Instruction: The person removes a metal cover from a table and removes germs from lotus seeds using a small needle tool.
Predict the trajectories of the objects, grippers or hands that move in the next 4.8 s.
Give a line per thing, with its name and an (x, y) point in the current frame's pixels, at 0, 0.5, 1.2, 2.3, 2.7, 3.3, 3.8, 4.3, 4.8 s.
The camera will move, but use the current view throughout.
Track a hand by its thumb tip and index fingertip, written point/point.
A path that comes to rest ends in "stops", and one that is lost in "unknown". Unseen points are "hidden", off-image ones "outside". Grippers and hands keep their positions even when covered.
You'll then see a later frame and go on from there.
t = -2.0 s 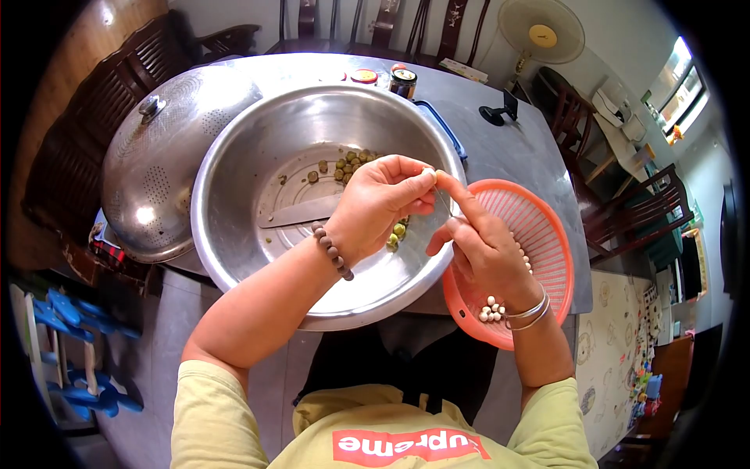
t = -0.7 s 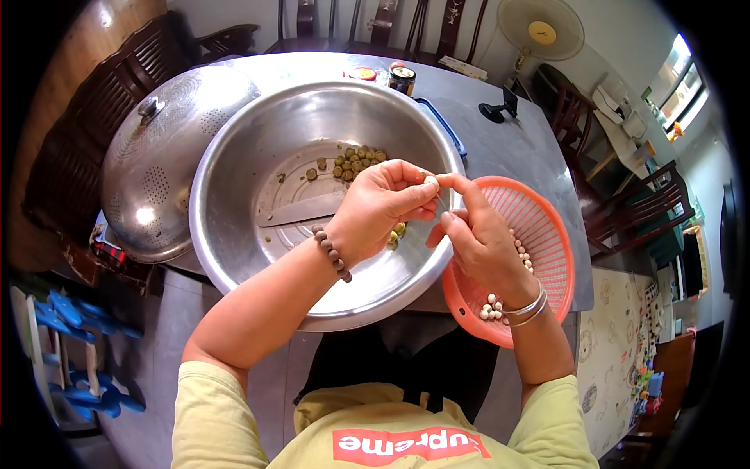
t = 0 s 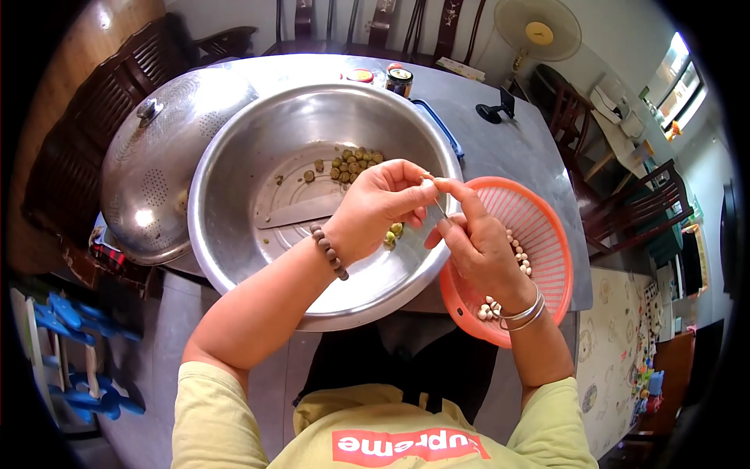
small metal needle tool: (442, 211) (537, 206) (609, 284) (600, 289) (597, 288) (593, 291) (597, 286) (473, 223) (443, 203)
handful of peeled lotus seeds: hidden (494, 229) (494, 229) (499, 232) (496, 231) (506, 244) (530, 229) (410, 201) (398, 199)
left hand: (425, 183)/(428, 180) (416, 199)/(417, 193) (479, 240)/(483, 241) (493, 234)/(498, 227) (494, 231)/(497, 228) (494, 258)/(496, 255) (538, 220)/(538, 217) (417, 176)/(421, 182) (401, 181)/(415, 170)
right hand: (446, 226)/(440, 188) (538, 224)/(533, 193) (605, 305)/(607, 278) (599, 306)/(598, 286) (596, 305)/(595, 284) (593, 308)/(592, 287) (595, 305)/(593, 281) (490, 248)/(473, 214) (452, 219)/(434, 188)

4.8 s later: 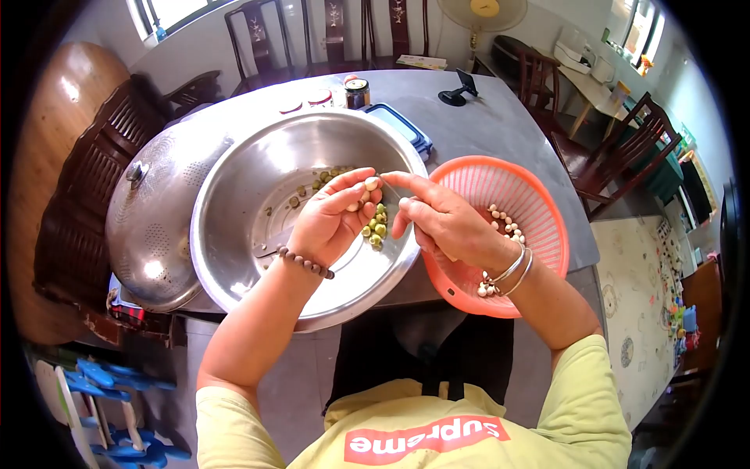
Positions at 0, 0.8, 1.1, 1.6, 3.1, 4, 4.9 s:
small metal needle tool: (397, 195) (394, 202) (394, 203) (397, 210) (402, 208) hidden (402, 213)
handful of peeled lotus seeds: (359, 202) (364, 205) (363, 205) hidden (371, 205) (374, 209) (369, 214)
left hand: (358, 185)/(368, 172) (362, 187)/(376, 174) (360, 188)/(374, 173) (365, 188)/(377, 179) (364, 189)/(381, 179) (368, 192)/(388, 184) (370, 194)/(379, 184)
right hand: (407, 207)/(388, 183) (408, 214)/(384, 188) (407, 217)/(384, 191) (411, 224)/(390, 193) (415, 221)/(391, 192) unknown

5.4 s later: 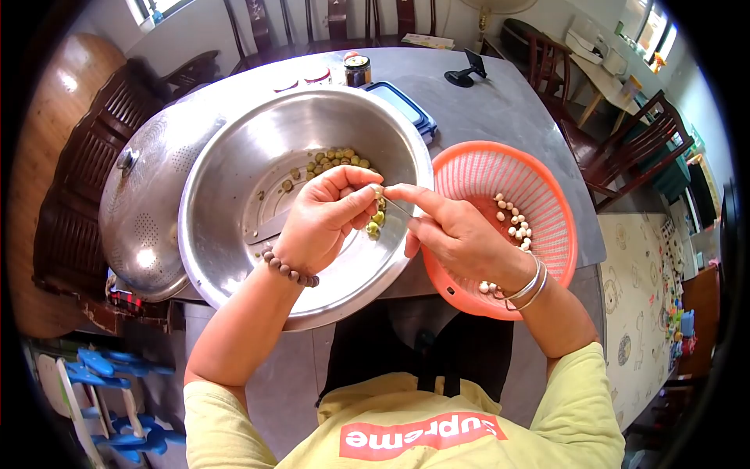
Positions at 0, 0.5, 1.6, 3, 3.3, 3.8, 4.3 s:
peeled white lotus seed: (376, 190) (376, 190) (375, 183) (373, 174) (374, 176) (383, 183) (389, 187)
left hand: (366, 190)/(376, 179) (370, 192)/(380, 183) (368, 184)/(380, 170) (360, 171)/(383, 166) (360, 175)/(379, 170) (376, 183)/(385, 176) (386, 188)/(396, 182)

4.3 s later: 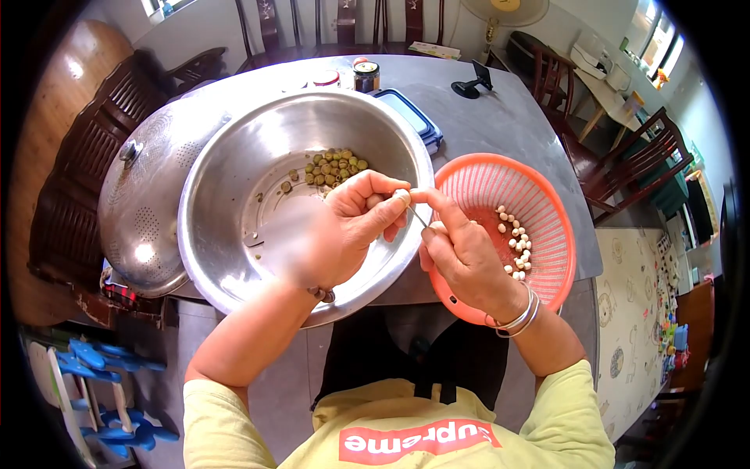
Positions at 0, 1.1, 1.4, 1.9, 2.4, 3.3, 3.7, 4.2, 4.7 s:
small metal needle tool: (420, 218) (411, 209) (416, 210) (417, 208) (414, 206) (418, 213) (408, 204) stops
peeled white lotus seed: (402, 196) (400, 195) (402, 196) (403, 195) (399, 190) (375, 174) (388, 181) stops
left hand: (399, 197)/(409, 192) (396, 197)/(400, 196) (386, 185)/(399, 183) (360, 177)/(366, 174) (395, 188)/(400, 184) (362, 171)/(378, 172) (373, 176)/(393, 181) (376, 179)/(391, 178) (385, 184)/(394, 178)
right hand: (428, 234)/(416, 197) (416, 222)/(414, 191) (421, 221)/(417, 189) (421, 219)/(417, 189) (416, 215)/(413, 182) (426, 225)/(408, 185) stops

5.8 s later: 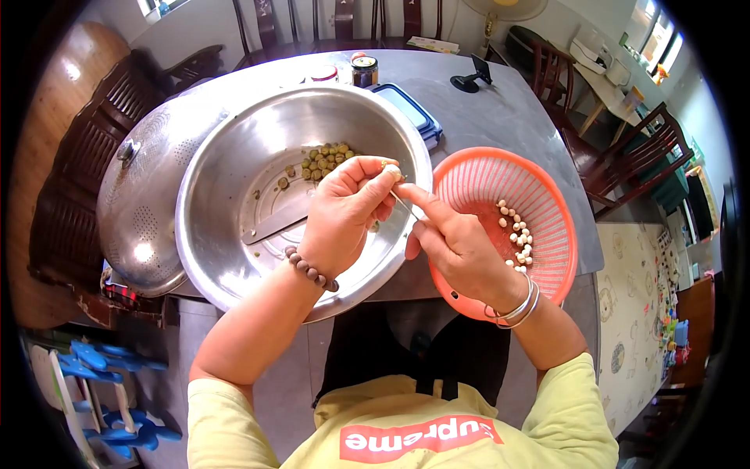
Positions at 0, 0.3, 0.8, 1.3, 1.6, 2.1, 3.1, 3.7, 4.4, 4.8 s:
small metal needle tool: (407, 208) (416, 196) (417, 201) stops
peeled white lotus seed: (391, 172) (392, 173) (395, 177) (401, 181) (403, 185) (400, 182) (398, 183) (399, 184) (397, 185) (402, 189)
left hand: (383, 176)/(392, 168) (382, 173)/(396, 168) (385, 176)/(399, 171) (396, 185)/(405, 177) (400, 186)/(406, 183) (398, 184)/(401, 184) (392, 184)/(403, 176) (394, 187)/(405, 178) (391, 188)/(402, 177) (398, 190)/(405, 184)
right hand: (419, 230)/(402, 188) (429, 218)/(415, 177) (427, 218)/(413, 180) (434, 222)/(416, 179) (431, 218)/(416, 184) (427, 216)/(416, 183) (435, 221)/(414, 175) (433, 221)/(411, 184) (436, 223)/(410, 185) (427, 216)/(411, 187)

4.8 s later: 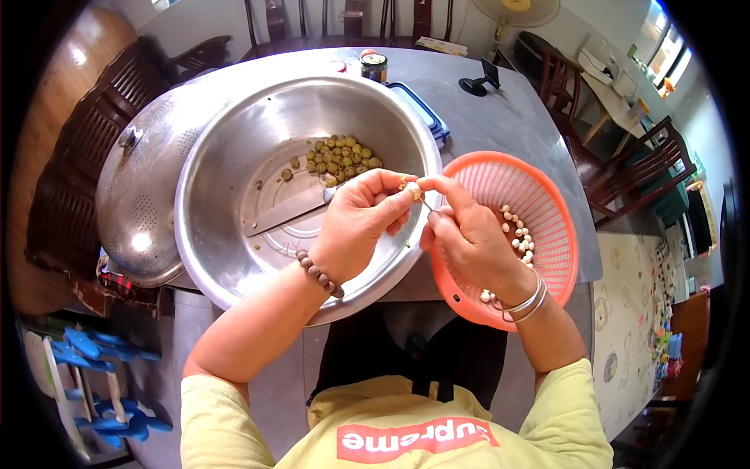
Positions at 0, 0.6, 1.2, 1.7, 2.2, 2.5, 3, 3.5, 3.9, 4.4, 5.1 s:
small metal needle tool: (428, 205) (430, 209) (423, 209) (424, 213) (449, 203) (501, 207) hidden hidden hidden (453, 203) (422, 203)
peeled white lotus seed: (412, 190) (409, 189) (409, 196) (407, 199) (434, 187) (489, 198) (480, 222) hidden hidden hidden hidden
left hand: (409, 191)/(415, 186) (406, 191)/(412, 184) (411, 199)/(410, 194) (393, 184)/(403, 188) (389, 182)/(379, 186) (380, 175)/(379, 182) (379, 174)/(383, 181) (379, 186)/(387, 172) (376, 183)/(384, 170) (369, 170)/(382, 168) (384, 187)/(392, 173)
right hand: (436, 219)/(421, 188) (443, 226)/(425, 184) (427, 219)/(423, 186) (431, 225)/(423, 189) (461, 216)/(452, 182) (504, 212)/(496, 197) (488, 229)/(479, 222) (484, 240)/(466, 227) (482, 240)/(464, 226) (466, 217)/(452, 197) (432, 215)/(416, 183)

